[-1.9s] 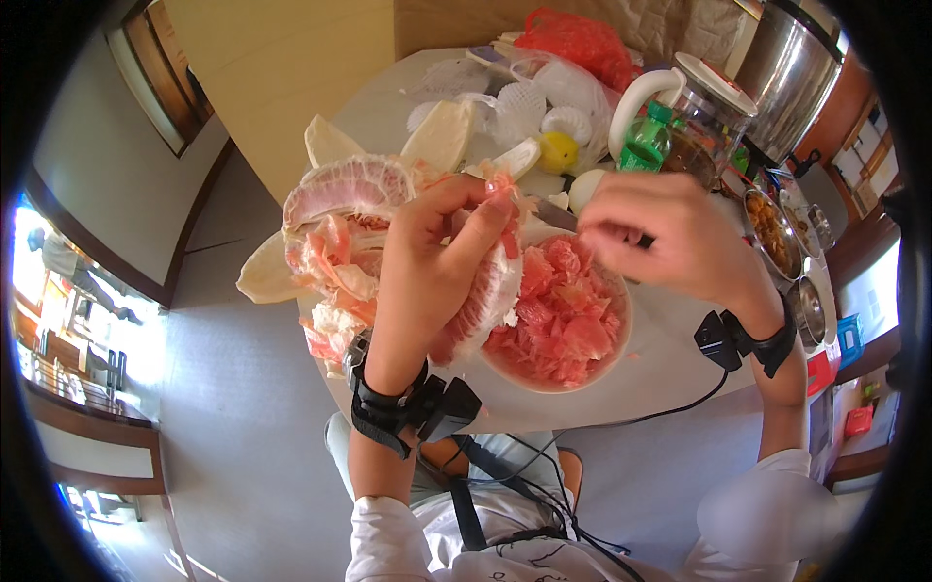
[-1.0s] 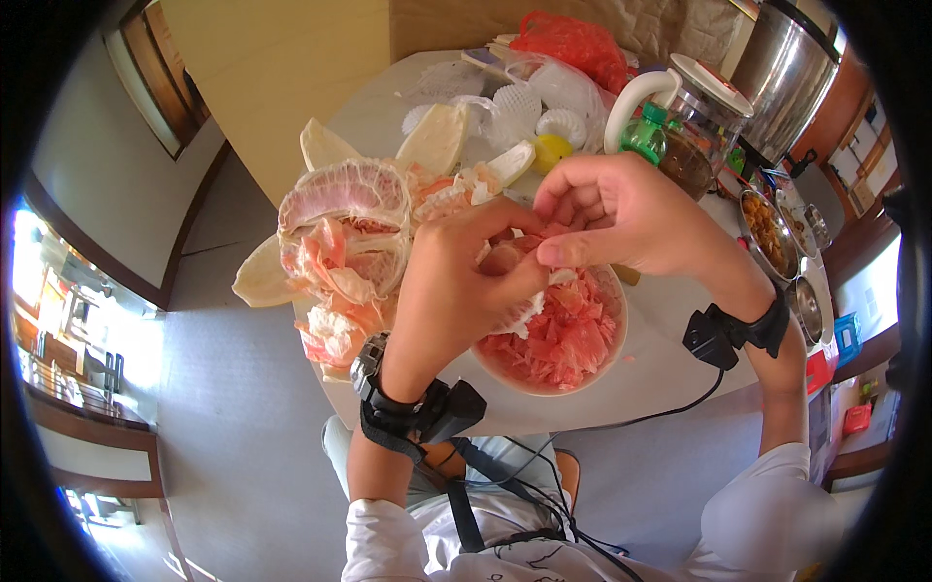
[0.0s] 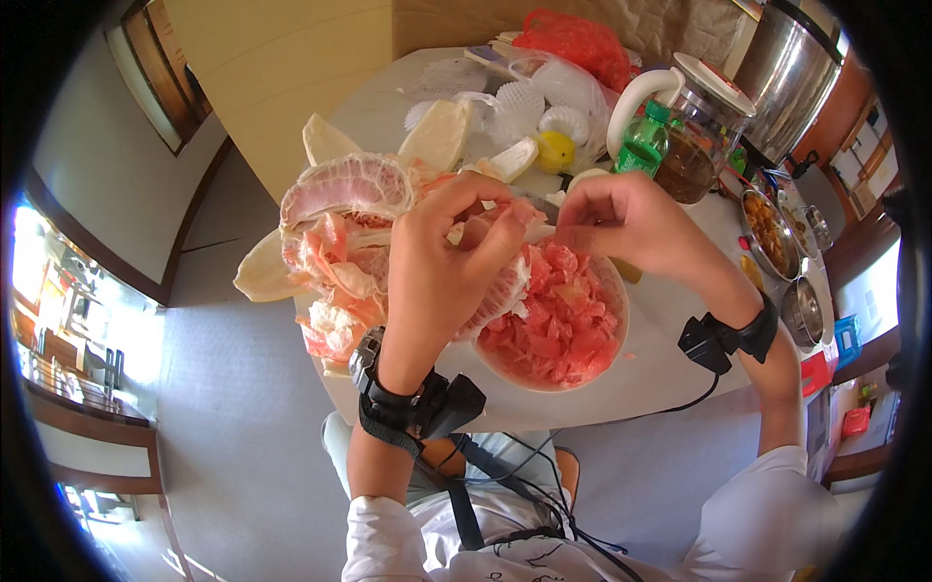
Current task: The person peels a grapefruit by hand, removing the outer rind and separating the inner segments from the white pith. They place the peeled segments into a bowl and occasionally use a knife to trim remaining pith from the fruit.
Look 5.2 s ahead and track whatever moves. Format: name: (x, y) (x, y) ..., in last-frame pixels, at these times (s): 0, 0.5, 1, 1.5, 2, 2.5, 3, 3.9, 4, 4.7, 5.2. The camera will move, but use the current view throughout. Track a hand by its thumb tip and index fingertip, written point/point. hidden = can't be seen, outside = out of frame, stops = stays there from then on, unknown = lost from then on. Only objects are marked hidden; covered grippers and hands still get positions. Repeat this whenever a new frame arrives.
pink grapefruit segment with white membrane: (499, 276) (519, 281) (502, 277) (506, 264) (534, 277) (481, 261) (495, 269) (462, 287) (463, 285) (478, 276) (489, 266)
left hand: (519, 214)/(505, 213) (529, 230)/(522, 223) (519, 216)/(505, 210) (504, 197)/(490, 201) (559, 237)/(534, 225) (459, 176)/(475, 186) (476, 183)/(477, 180) (438, 173)/(492, 198) (438, 173)/(492, 199) (441, 158)/(479, 185) (423, 143)/(469, 164)
right hand: (565, 247)/(562, 236) (564, 234)/(560, 208) (580, 235)/(576, 221) (557, 239)/(547, 230) (562, 227)/(562, 209) (586, 139)/(586, 138) (533, 182)/(504, 185) (571, 294)/(554, 272) (572, 298)/(553, 278) (558, 237)/(572, 222) (545, 312)/(527, 265)

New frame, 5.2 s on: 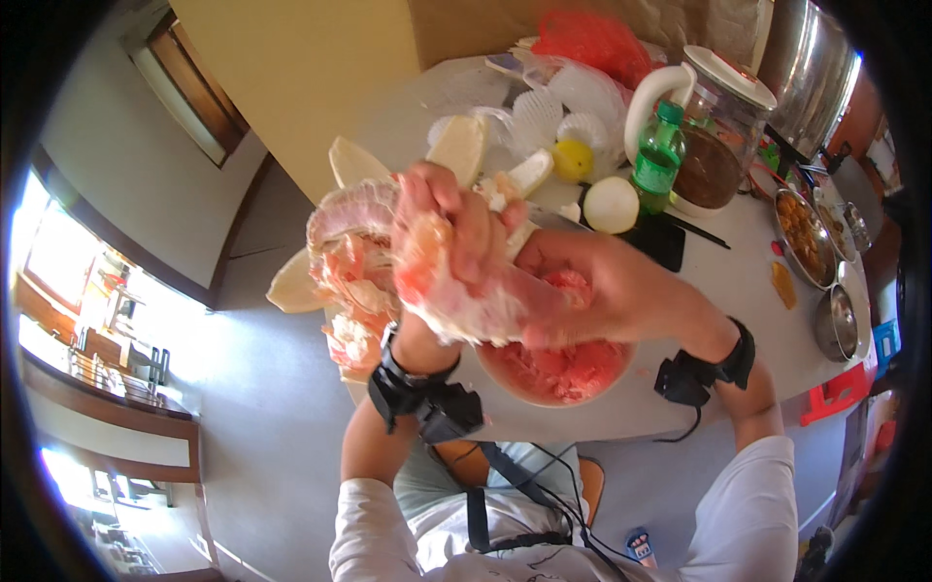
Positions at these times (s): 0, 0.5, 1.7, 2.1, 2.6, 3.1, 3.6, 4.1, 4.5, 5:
pink grapefruit segment with white membrane: (469, 291) (542, 212) (562, 241) (566, 239) (590, 239) (632, 232) (614, 229) (632, 226) (672, 208) (621, 232)
left hand: (400, 180)/(441, 198) (440, 189)/(473, 179) (527, 230)/(545, 227) (541, 247)/(551, 243) (533, 242)/(550, 246) (535, 245)/(547, 261) (518, 217)/(529, 211) (542, 235)/(561, 240) (566, 278)/(574, 250) (563, 246)/(540, 222)
right hand: (526, 334)/(520, 285) (577, 263)/(569, 220) (567, 283)/(544, 190) (568, 277)/(551, 194) (595, 290)/(566, 205) (649, 230)/(599, 195) (611, 218)/(580, 198) (638, 207)/(602, 196) (682, 184)/(639, 170) (622, 217)/(590, 195)

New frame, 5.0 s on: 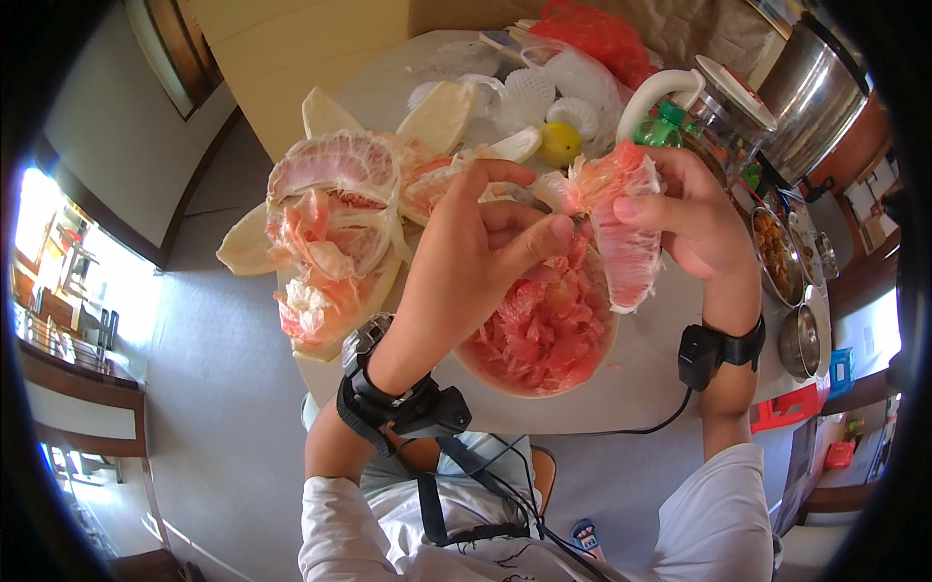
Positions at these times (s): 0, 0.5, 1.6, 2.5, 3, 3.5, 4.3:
pink grapefruit segment with white membrane: (623, 218) (648, 194) (658, 227) (613, 260) (594, 263) (618, 276) (611, 286)
left hand: (561, 225)/(533, 197) (525, 211)/(517, 210) (549, 265)/(558, 255) (546, 248)/(556, 210) (531, 241)/(544, 209) (543, 246)/(552, 224) (518, 249)/(516, 224)
right hand: (630, 203)/(592, 176) (664, 160)/(626, 154) (665, 227)/(620, 186) (604, 245)/(564, 222) (582, 243)/(549, 225) (613, 261)/(568, 251) (605, 289)/(570, 265)

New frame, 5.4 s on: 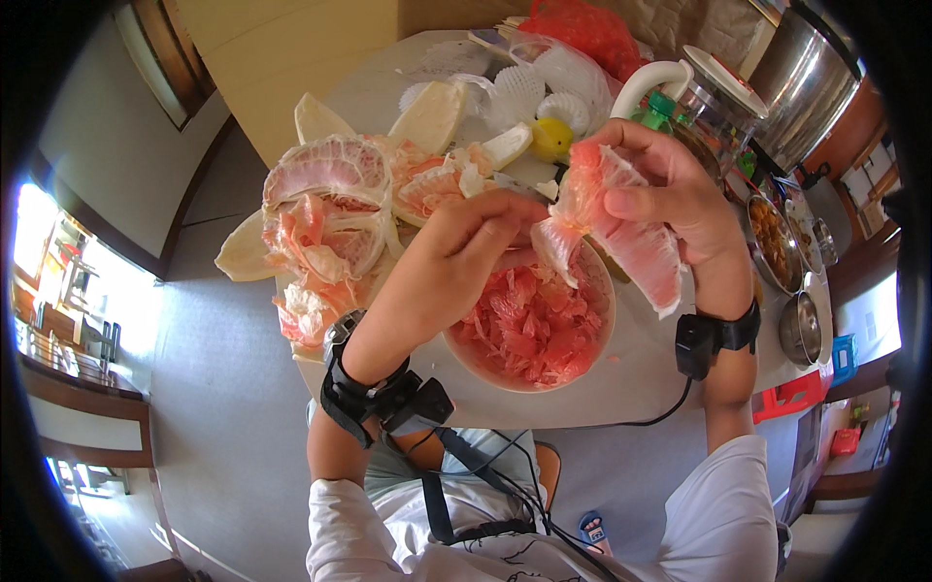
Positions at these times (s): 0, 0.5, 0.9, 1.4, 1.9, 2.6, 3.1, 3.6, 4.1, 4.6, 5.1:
pink grapefruit segment with white membrane: (623, 221) (534, 186) (547, 204) (547, 211) (564, 200) (555, 194) (547, 148) (538, 100) (639, 45) (629, 112) (581, 151)
left hand: (519, 215)/(536, 220) (523, 203)/(538, 204) (511, 201)/(533, 191) (515, 193)/(538, 200) (500, 189)/(522, 203) (477, 170)/(485, 180) (479, 101)/(493, 118) (459, 121)/(469, 131) (420, 170)/(427, 187) (457, 131)/(424, 141) (531, 126)/(533, 113)
right hand: (609, 203)/(571, 153) (542, 242)/(531, 133) (558, 230)/(522, 160) (537, 222)/(518, 183) (582, 155)/(539, 166) (572, 145)/(529, 170) (543, 88)/(513, 112) (537, 48)/(534, 93) (644, 1)/(612, 22) (637, 51)/(584, 76) (599, 95)/(541, 127)

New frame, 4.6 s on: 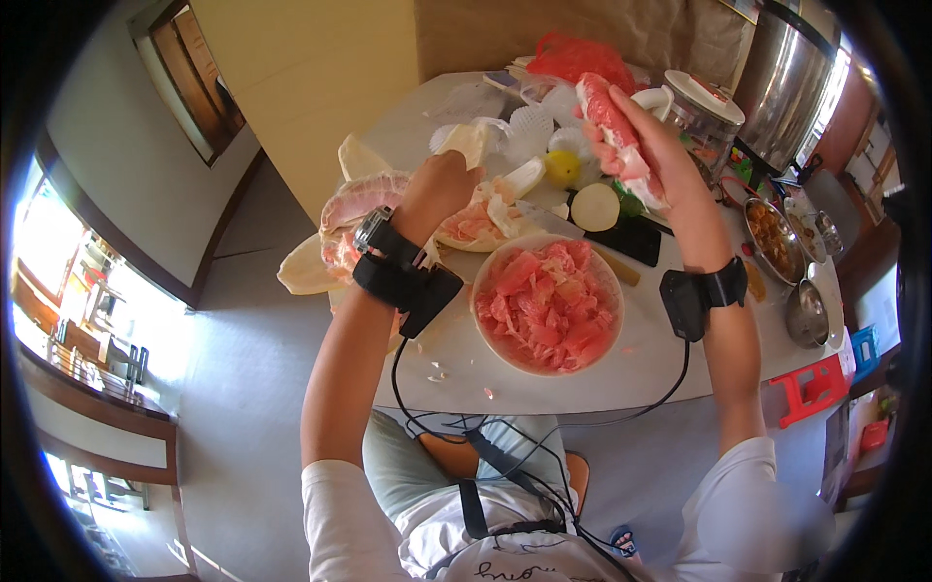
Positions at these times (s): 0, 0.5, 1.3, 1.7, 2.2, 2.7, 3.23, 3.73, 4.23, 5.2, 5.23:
pink grapefruit segment with white membrane: (617, 140) (581, 176) (535, 206) (530, 214) (532, 209) (533, 212) (522, 221) (514, 236) (510, 214) (474, 192) (472, 192)
left hand: (483, 166)/(456, 175) (541, 160)/(543, 148) (535, 194)/(530, 171) (485, 171)/(535, 153) (516, 186)/(518, 144) (519, 183)/(531, 168) (467, 160)/(535, 166) (452, 158)/(536, 171) (450, 162)/(525, 172) (416, 160)/(467, 151) (413, 158)/(462, 148)
right hand: (618, 89)/(580, 114) (590, 131)/(549, 160) (569, 184)/(567, 183) (550, 205)/(549, 171) (544, 210)/(552, 198) (549, 200)/(562, 204) (536, 190)/(549, 188) (516, 190)/(505, 183) (494, 154)/(499, 145) (501, 152)/(495, 142) (495, 154)/(488, 143)

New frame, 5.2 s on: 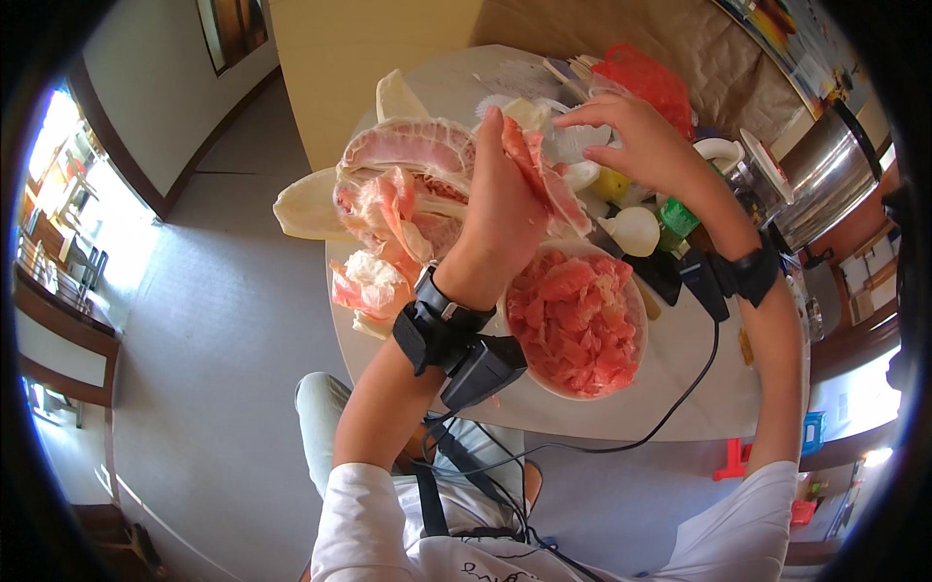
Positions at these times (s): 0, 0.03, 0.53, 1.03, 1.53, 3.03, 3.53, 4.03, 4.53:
pink grapefruit segment with white membrane: (545, 178) (544, 177) (520, 148) (560, 193) (611, 174) (611, 199) (607, 199) (595, 181) (599, 186)
left hand: (491, 119)/(550, 131) (491, 116)/(548, 125) (481, 99)/(514, 118) (552, 130)/(589, 136) (628, 191)/(621, 143) (594, 218)/(621, 170) (611, 227)/(615, 178) (607, 202)/(605, 156) (612, 209)/(607, 155)
right hand: (580, 145)/(576, 132) (577, 145)/(571, 131) (557, 201)/(563, 189) (584, 184)/(583, 178) (645, 178)/(639, 168) (631, 209)/(620, 211) (625, 208)/(624, 221) (621, 181)/(610, 186) (624, 199)/(607, 182)

